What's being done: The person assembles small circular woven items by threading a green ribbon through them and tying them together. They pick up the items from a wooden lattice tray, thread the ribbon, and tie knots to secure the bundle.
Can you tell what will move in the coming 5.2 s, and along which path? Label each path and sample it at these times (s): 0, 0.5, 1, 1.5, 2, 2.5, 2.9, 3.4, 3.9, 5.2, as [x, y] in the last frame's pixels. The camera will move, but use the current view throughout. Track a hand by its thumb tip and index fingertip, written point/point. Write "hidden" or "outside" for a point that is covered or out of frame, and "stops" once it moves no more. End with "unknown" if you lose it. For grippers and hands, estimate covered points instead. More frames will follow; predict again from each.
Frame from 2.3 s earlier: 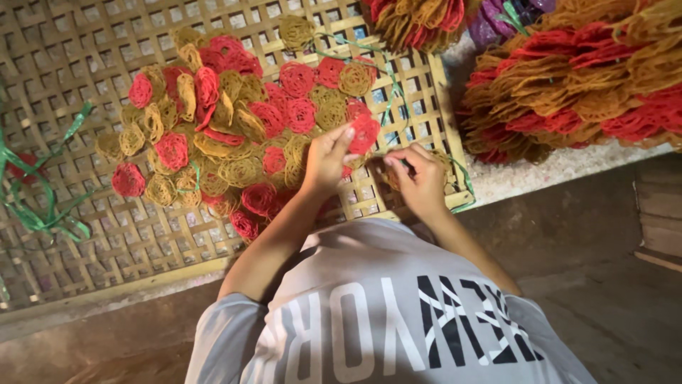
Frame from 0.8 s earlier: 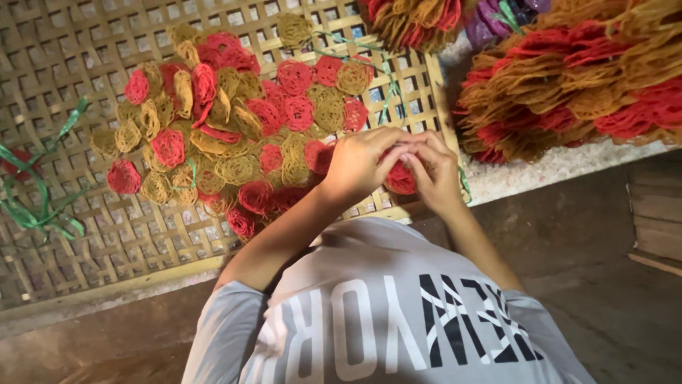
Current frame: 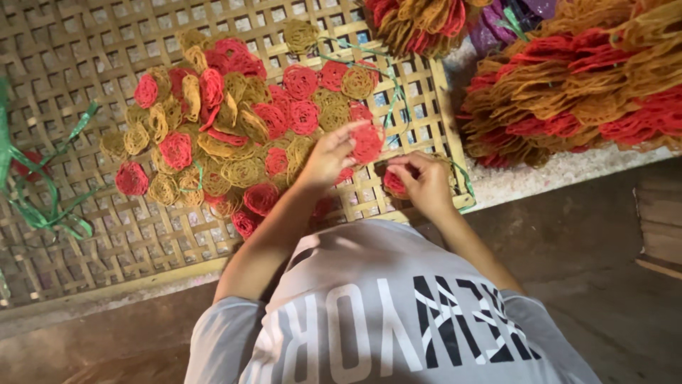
red woven disc: [365, 143] [373, 143] [371, 144] [375, 144] [378, 148] [390, 167] [399, 176] hidden hidden hidden
red woven disc: [319, 156] [319, 156] [319, 156] [319, 156] [319, 156] [319, 156] [319, 156] [322, 145] [352, 150] [388, 158]
left hand: [353, 140]/[366, 122] [362, 147]/[374, 125] [361, 147]/[372, 125] [364, 146]/[375, 126] [365, 155]/[376, 127] [377, 158]/[380, 135] [393, 155]/[401, 126] [319, 158]/[324, 137] [345, 157]/[356, 137] [375, 168]/[382, 160]
right hand: [391, 167]/[393, 162] [389, 156]/[392, 153] [386, 158]/[389, 154] [383, 161]/[381, 153] [386, 157]/[387, 153] [401, 166]/[397, 155] [411, 162]/[406, 161] [398, 161]/[396, 163] [373, 162]/[375, 161] [391, 169]/[394, 163]

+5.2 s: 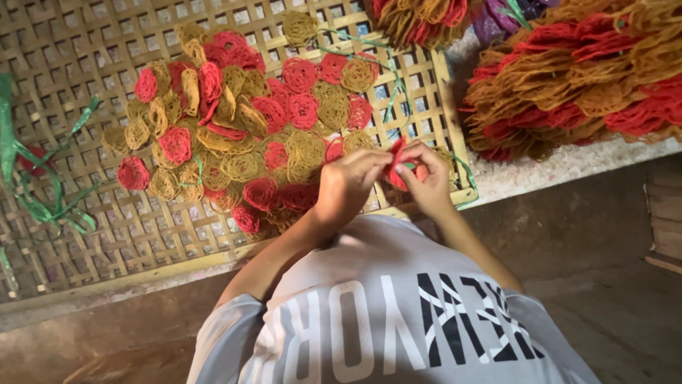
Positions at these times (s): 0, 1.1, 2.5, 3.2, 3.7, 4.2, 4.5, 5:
green ribbon with threaded woven discs: [418, 173] [424, 171] [397, 174] [398, 175] [399, 174] [401, 172] [405, 173] [410, 174]
left hand: [382, 165]/[389, 157] [383, 171]/[393, 168] [359, 156]/[377, 150] [360, 154]/[376, 149] [360, 152]/[376, 148] [361, 152]/[380, 149] [365, 152]/[382, 148] [386, 166]/[399, 157]
right hand: [397, 166]/[400, 160] [463, 174]/[463, 165] [412, 184]/[423, 159] [414, 183]/[423, 156] [411, 188]/[420, 160] [412, 193]/[426, 157] [406, 195]/[434, 149] [407, 183]/[428, 145]

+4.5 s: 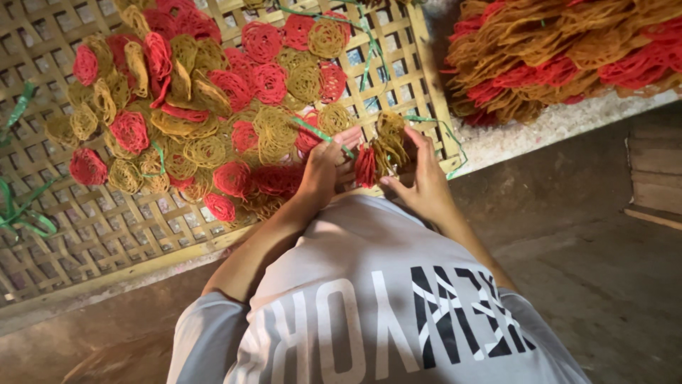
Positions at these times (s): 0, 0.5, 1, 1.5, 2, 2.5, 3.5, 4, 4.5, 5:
green ribbon with threaded woven discs: [382, 156] [386, 157] [377, 172] [369, 176] [369, 170] [368, 169] [369, 170] stops
tan woven disc: [305, 81] [305, 81] [293, 97] [321, 132] [321, 140] [324, 140] [326, 142] [326, 143] [330, 150] [335, 159]
left hand: [337, 135]/[358, 129] [360, 150]/[374, 138] [320, 117]/[308, 80] [317, 135]/[311, 117] [328, 145]/[316, 133] [335, 147]/[323, 135] [333, 150]/[327, 141] [334, 152]/[329, 139] [327, 153]/[331, 137] [334, 155]/[341, 148]
right hand: [383, 180]/[411, 129] [382, 167]/[402, 126] [389, 142]/[382, 142] [343, 150]/[347, 147] [341, 142]/[346, 140] [343, 143]/[345, 140] [344, 148]/[347, 142] [345, 147]/[347, 145] [347, 146]/[352, 144] [345, 156]/[356, 148]

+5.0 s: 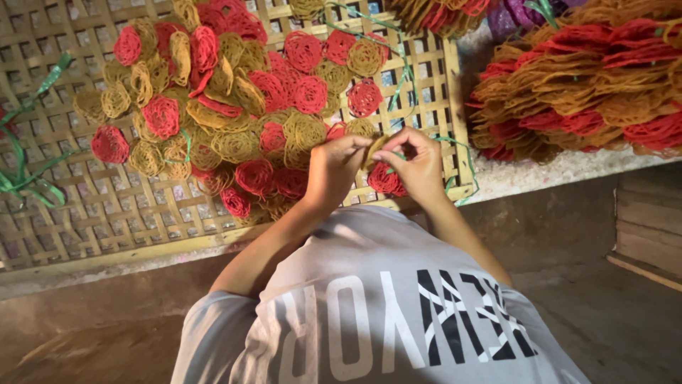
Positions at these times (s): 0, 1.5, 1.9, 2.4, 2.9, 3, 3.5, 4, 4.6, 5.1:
tan woven disc: [360, 131] [354, 122] [359, 126] [368, 132] [380, 169] [386, 168] hidden hidden hidden hidden
tan woven disc: [364, 58] [364, 58] [364, 58] [364, 58] [364, 58] [364, 58] [378, 55] [354, 108] [349, 111] [347, 114]
left hand: [367, 151]/[374, 145] [342, 122]/[355, 108] [347, 128]/[361, 113] [356, 144]/[373, 118] [364, 147]/[372, 139] [369, 148]/[377, 141] [366, 71]/[383, 46] [334, 108]/[350, 101] [335, 117]/[348, 106] [337, 122]/[349, 104]
right hand: [375, 154]/[387, 148] [381, 142]/[385, 141] [375, 139]/[378, 139] [374, 137]/[378, 136] [400, 159]/[393, 150] [411, 163]/[396, 150] [410, 141]/[409, 144] [378, 123]/[381, 123] [365, 124]/[366, 121] [364, 121]/[367, 122]

